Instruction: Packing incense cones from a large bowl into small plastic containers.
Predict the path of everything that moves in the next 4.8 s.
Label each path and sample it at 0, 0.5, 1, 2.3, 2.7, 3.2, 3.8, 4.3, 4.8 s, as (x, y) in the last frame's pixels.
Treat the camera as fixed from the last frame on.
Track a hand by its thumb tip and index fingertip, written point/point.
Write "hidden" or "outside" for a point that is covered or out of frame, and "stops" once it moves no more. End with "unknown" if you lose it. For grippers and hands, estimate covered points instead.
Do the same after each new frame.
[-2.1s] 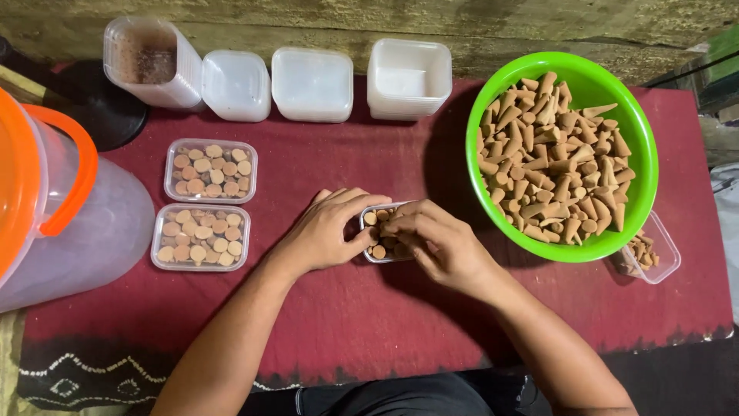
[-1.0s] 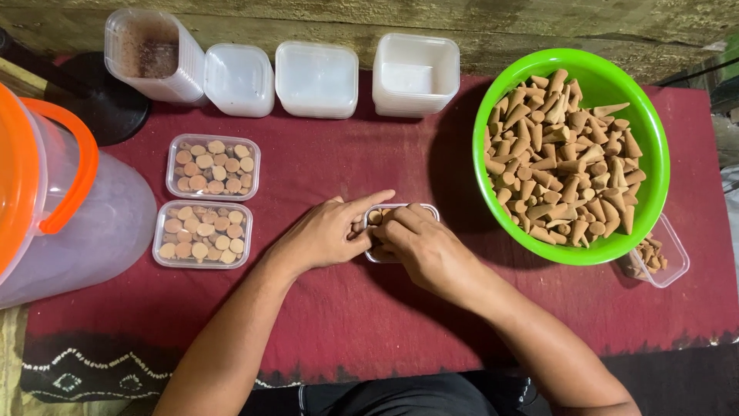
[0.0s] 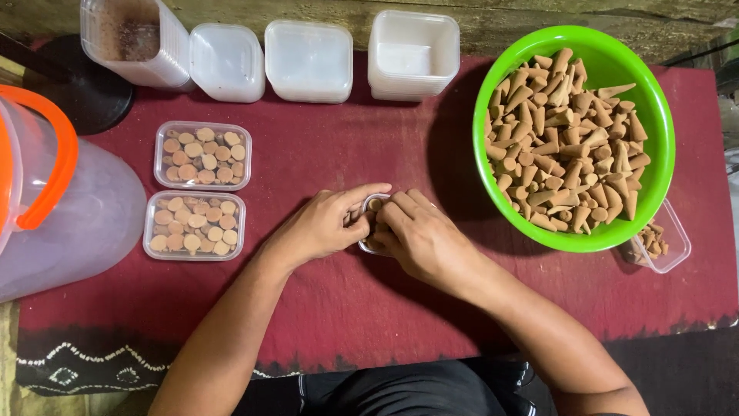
left hand: (363, 225)/(391, 187) (359, 225)/(388, 188) (368, 223)/(382, 186) (393, 231)/(380, 233) (395, 236)/(385, 234) (389, 232)/(381, 231) (390, 251)/(381, 240) (375, 251)/(377, 240) (377, 258)/(390, 232)
right hand: (374, 238)/(385, 229) (373, 241)/(379, 227) (417, 228)/(420, 207) (408, 257)/(396, 247) (410, 257)/(395, 246) (407, 254)/(396, 246) (411, 257)/(394, 239) (407, 256)/(391, 237) (414, 270)/(399, 236)

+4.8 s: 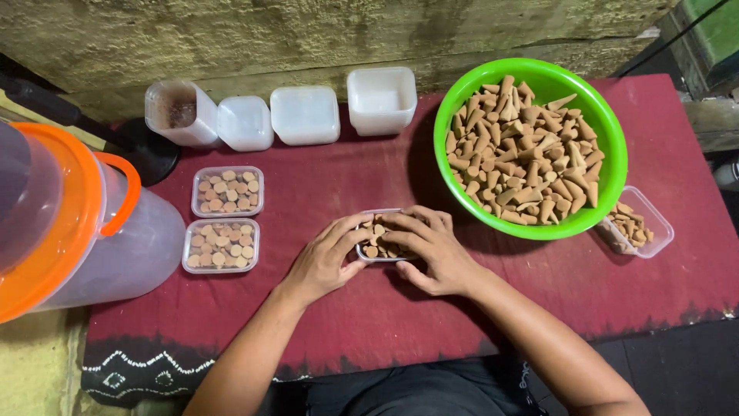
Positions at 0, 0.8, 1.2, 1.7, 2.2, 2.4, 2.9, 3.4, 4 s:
clear plastic lid: (304, 111) (304, 111) (304, 111) (304, 111) (304, 111) (304, 111) (304, 111) (305, 108) (282, 80)
left hand: (368, 260)/(374, 234) (363, 262)/(360, 214) (370, 274)/(350, 204) (352, 262)/(337, 198) (367, 257)/(378, 229) (360, 255)/(377, 230) (278, 191)/(300, 176) (279, 134)/(290, 112) (224, 106)/(220, 72)
right hand: (398, 266)/(382, 238) (412, 259)/(415, 203) (424, 263)/(430, 195) (407, 254)/(413, 195) (403, 250)/(381, 224) (401, 252)/(378, 231) (382, 195)/(362, 180) (301, 120)/(300, 120) (299, 102)/(302, 106)

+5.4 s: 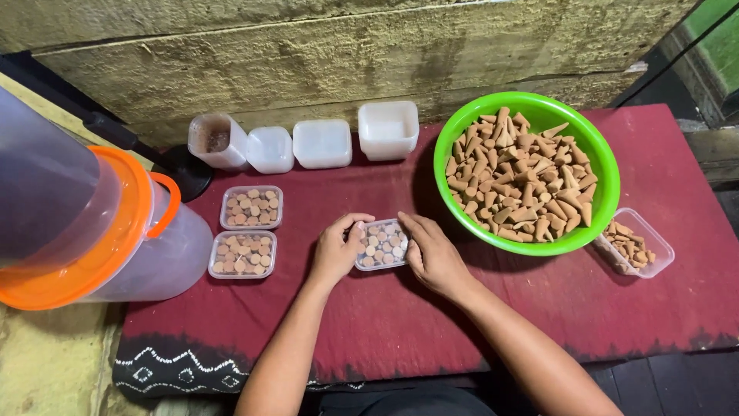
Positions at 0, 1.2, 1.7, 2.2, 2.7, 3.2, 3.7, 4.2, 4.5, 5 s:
small clear plastic container of incense cones: (382, 244) (385, 212) (371, 198) (376, 194) (384, 210) (388, 213) (391, 214) (389, 218) (392, 223) (391, 237)
clear plastic lid: (382, 243) (385, 212) (371, 197) (375, 191) (383, 208) (393, 209) (413, 231) (437, 255) (448, 263) (448, 263)
left hand: (359, 226)/(374, 219) (348, 197)/(373, 184) (344, 174)/(362, 180) (370, 223)/(356, 174) (378, 240)/(371, 200) (374, 238)/(372, 208) (381, 240)/(376, 201) (370, 262)/(371, 209) (379, 250)/(377, 222) (379, 262)/(373, 247)
right hand: (412, 242)/(400, 216) (394, 195)/(390, 174) (390, 179)/(381, 168) (389, 182)/(389, 170) (361, 199)/(374, 190) (344, 220)/(354, 215) (406, 226)/(422, 235) (447, 285)/(464, 285) (513, 279)/(518, 280) (568, 223)/(571, 230)

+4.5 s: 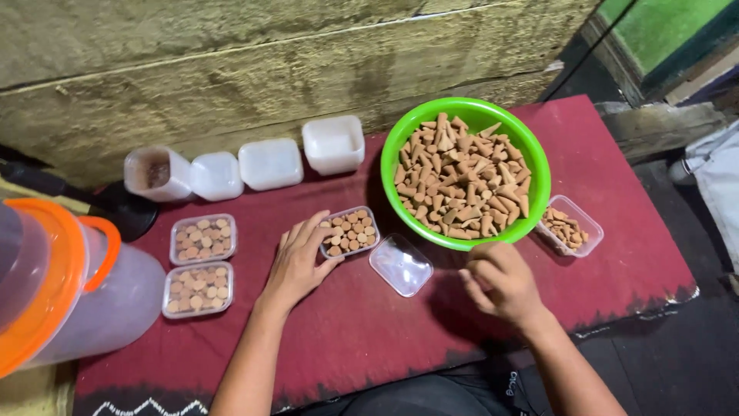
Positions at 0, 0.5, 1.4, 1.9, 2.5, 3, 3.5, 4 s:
small clear plastic container of incense cones: (349, 233) (349, 247) (358, 248) (354, 247) stops
left hand: (339, 261)/(334, 235) (341, 274)/(332, 259) (343, 279)/(332, 218) (335, 279)/(334, 219) (331, 281)/(333, 220) (336, 281)/(334, 222) (338, 280)/(327, 229) (340, 280)/(324, 216)
right hand: (465, 273)/(470, 273) (507, 214)/(511, 221) (408, 169)/(408, 163) (332, 258)/(338, 256) (331, 261)/(340, 264) (334, 261)/(330, 260) (333, 261)/(334, 251) (330, 272)/(327, 248)

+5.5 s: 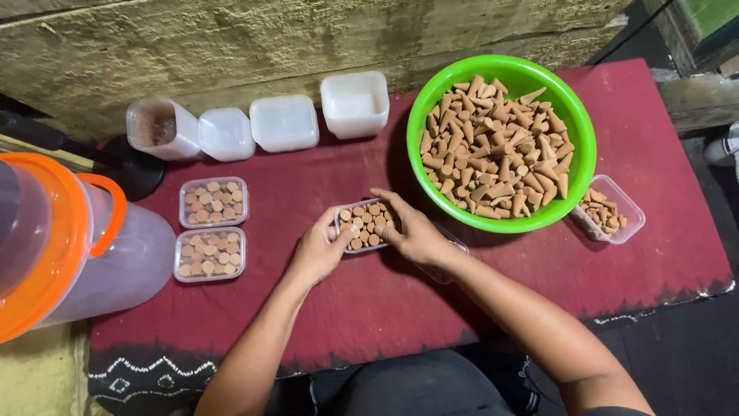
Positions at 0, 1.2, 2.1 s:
clear plastic lid: (441, 257) (409, 256) (364, 223)
left hand: (354, 231)/(354, 208) (361, 254)/(377, 237) (348, 217)/(355, 199)
right hand: (372, 230)/(366, 191) (401, 290)/(415, 214) (398, 227)/(382, 193)

